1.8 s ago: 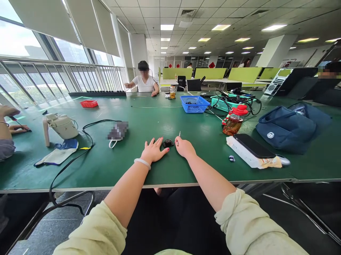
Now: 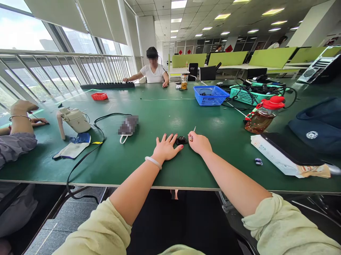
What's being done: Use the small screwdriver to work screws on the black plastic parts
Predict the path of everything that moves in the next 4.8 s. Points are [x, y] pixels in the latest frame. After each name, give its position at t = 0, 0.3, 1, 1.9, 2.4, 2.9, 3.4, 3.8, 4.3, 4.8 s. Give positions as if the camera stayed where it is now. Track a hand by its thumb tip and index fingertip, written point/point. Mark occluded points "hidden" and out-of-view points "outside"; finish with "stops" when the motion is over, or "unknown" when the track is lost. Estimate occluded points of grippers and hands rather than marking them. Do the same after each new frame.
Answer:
small screwdriver with clear handle: [193, 132] [193, 133] [193, 133] [190, 133] [192, 132] [193, 128] [193, 128] [195, 130] [198, 138] [195, 139]
right hand: [191, 138]/[189, 138] [191, 138]/[189, 138] [190, 138]/[188, 138] [188, 138]/[187, 139] [190, 137]/[188, 137] [191, 135]/[186, 132] [189, 133]/[186, 132] [192, 132]/[189, 131] [193, 135]/[194, 141] [191, 136]/[192, 141]

